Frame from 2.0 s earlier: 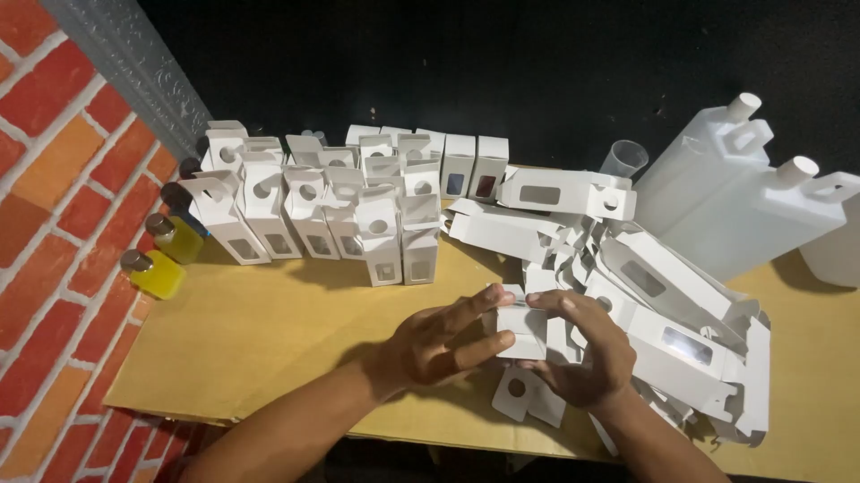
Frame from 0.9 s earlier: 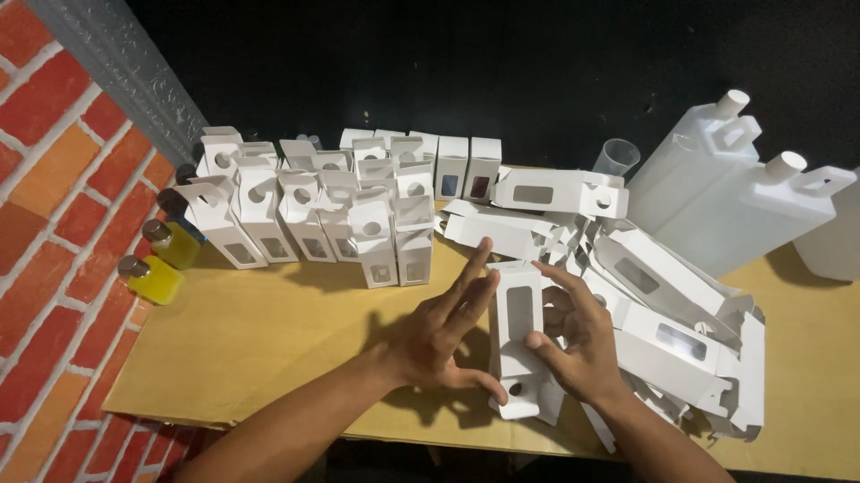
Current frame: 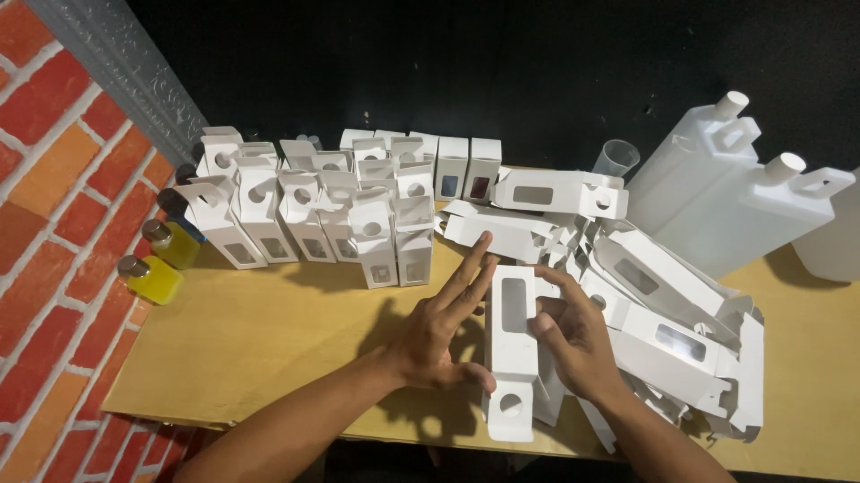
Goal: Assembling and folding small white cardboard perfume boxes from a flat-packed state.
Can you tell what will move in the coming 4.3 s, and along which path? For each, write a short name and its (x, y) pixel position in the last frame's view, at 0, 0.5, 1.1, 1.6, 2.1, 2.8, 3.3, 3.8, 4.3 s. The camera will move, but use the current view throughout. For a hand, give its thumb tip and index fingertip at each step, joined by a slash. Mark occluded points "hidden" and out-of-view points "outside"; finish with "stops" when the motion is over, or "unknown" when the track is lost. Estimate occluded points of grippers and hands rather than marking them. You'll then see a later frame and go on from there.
white cardboard perfume box with window: (513, 335) (510, 331) (480, 315) (475, 301) (520, 283) (522, 331) (516, 316) (521, 316) (523, 325)
left hand: (491, 391)/(490, 266) (484, 331)/(505, 286) (476, 358)/(471, 287) (470, 316)/(480, 267) (471, 307)/(472, 265) (492, 352)/(512, 353) (490, 344)/(499, 360) (493, 324)/(502, 316) (485, 319)/(490, 306)
right hand: (538, 317)/(528, 271) (547, 294)/(522, 273) (536, 318)/(520, 282) (516, 346)/(484, 313) (493, 339)/(490, 356) (500, 329)/(512, 266) (502, 323)/(511, 261) (503, 324)/(516, 261) (504, 324)/(508, 269)

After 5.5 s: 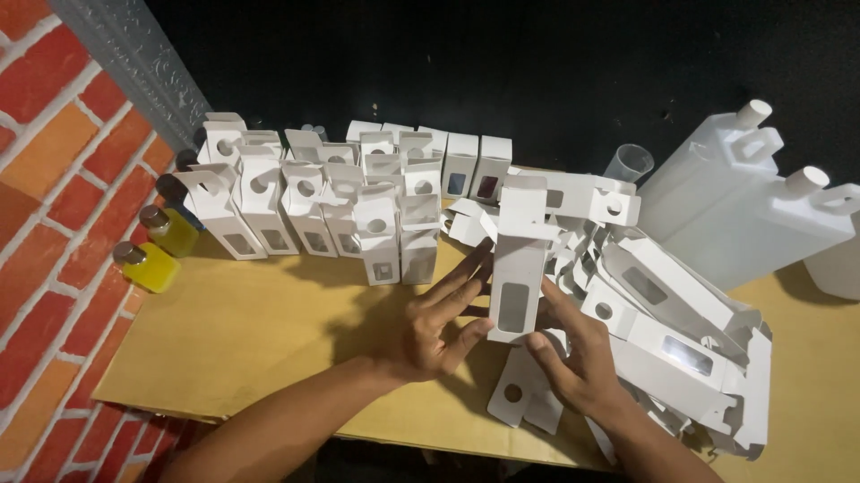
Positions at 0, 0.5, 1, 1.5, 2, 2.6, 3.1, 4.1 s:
left hand: (491, 321)/(489, 274) (474, 312)/(478, 287) (477, 310)/(479, 259) (484, 316)/(480, 250) (497, 332)/(495, 267) (500, 339)/(486, 259) (498, 339)/(488, 266) (508, 341)/(500, 294)
right hand: (532, 333)/(537, 274) (544, 323)/(523, 282) (547, 316)/(539, 275) (536, 328)/(531, 272) (548, 316)/(512, 299) (554, 312)/(515, 308) (552, 313)/(512, 305) (546, 313)/(532, 257)

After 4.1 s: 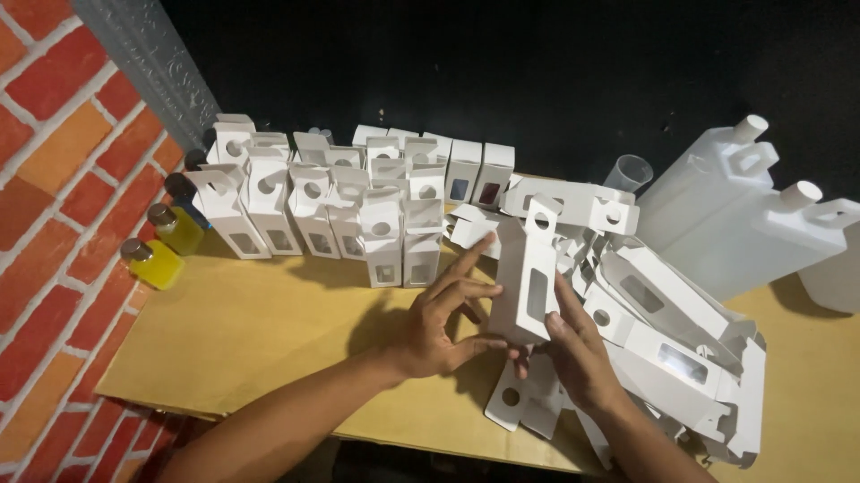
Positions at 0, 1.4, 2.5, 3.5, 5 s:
white cardboard perfume box with window: (524, 282) (533, 294) (547, 326) (537, 353) (528, 347)
left hand: (507, 343)/(500, 297) (512, 381)/(520, 340) (495, 337)/(516, 325) (498, 345)/(500, 315) (492, 344)/(500, 307)
right hand: (545, 317)/(532, 262) (559, 336)/(558, 254) (542, 372)/(529, 340) (527, 357)/(531, 272) (515, 361)/(524, 274)

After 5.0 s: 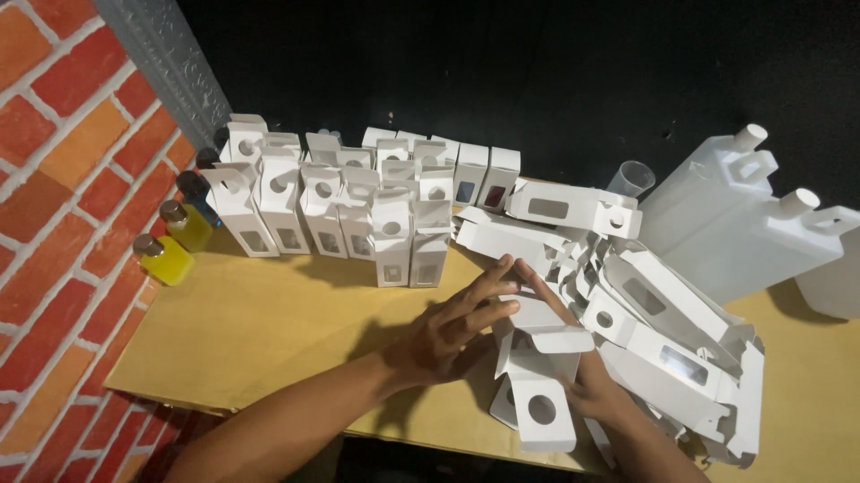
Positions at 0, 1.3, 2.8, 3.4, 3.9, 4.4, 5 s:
white cardboard perfume box with window: (537, 346) (545, 345) (586, 263) (585, 261) (583, 255) (567, 269) (564, 270)
left hand: (501, 343)/(510, 307) (504, 334)/(517, 309) (508, 370)/(522, 329) (520, 381)/(531, 315) (526, 378)/(535, 320) (532, 393)/(549, 350) (529, 391)/(547, 351)
right hand: (524, 360)/(534, 275) (525, 356)/(536, 280) (567, 317)/(585, 284) (575, 316)/(580, 288) (599, 305)/(581, 276) (596, 299)/(558, 295) (590, 300)/(554, 309)

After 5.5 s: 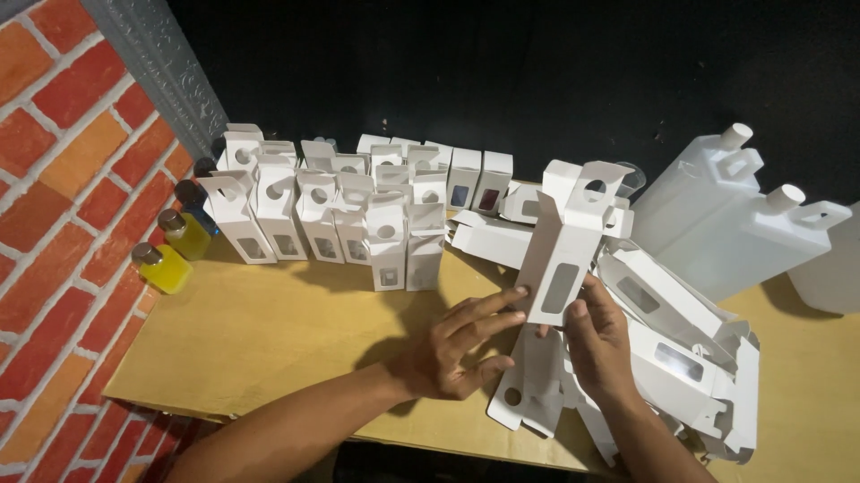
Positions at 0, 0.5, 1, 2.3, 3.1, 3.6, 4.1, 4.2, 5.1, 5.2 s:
white cardboard perfume box with window: (562, 255) (551, 264) (541, 277) (527, 278) (549, 296) (544, 345) (543, 350) (540, 352) (485, 308) (490, 311)
left hand: (513, 359)/(520, 317) (508, 347)/(509, 308) (506, 338)/(501, 310) (487, 330)/(506, 308) (507, 336)/(510, 305) (503, 334)/(493, 337) (496, 335)/(499, 336) (495, 333)/(497, 334) (489, 325)/(483, 276) (471, 342)/(476, 307)
right hand: (576, 306)/(552, 275) (565, 318)/(555, 280) (551, 326)/(550, 271) (546, 340)/(551, 266) (528, 332)/(524, 335) (529, 351)/(530, 297) (523, 350)/(528, 301) (520, 348)/(529, 299) (531, 349)/(567, 291) (541, 355)/(576, 301)

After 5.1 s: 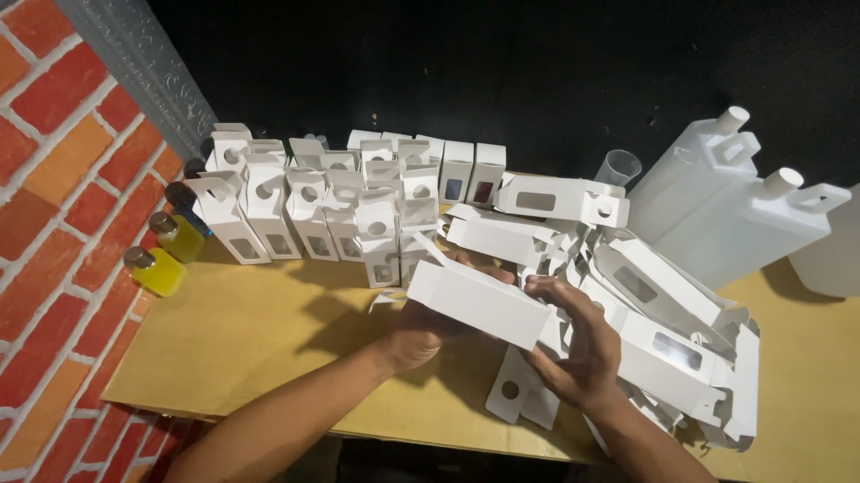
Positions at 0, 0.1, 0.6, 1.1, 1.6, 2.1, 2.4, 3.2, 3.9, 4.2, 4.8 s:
white cardboard perfume box with window: (478, 303) (484, 306) (510, 305) (504, 307) (498, 320) (500, 303) (506, 293) (484, 264) (458, 240) (454, 238) (462, 251)
left hand: (483, 320)/(476, 271) (467, 337)/(471, 302) (473, 333)/(494, 278) (463, 329)/(486, 288) (467, 328)/(491, 274) (491, 325)/(492, 293) (479, 318)/(471, 280) (455, 275)/(464, 269) (406, 239)/(448, 218) (407, 227)/(428, 205) (424, 248)/(438, 244)
right hand: (525, 344)/(559, 285) (534, 350)/(568, 295) (544, 362)/(616, 362) (540, 369)/(583, 366) (536, 346)/(562, 297) (509, 327)/(521, 280) (512, 330)/(513, 290) (477, 328)/(478, 284) (452, 332)/(454, 273) (450, 331)/(454, 269) (456, 332)/(461, 285)

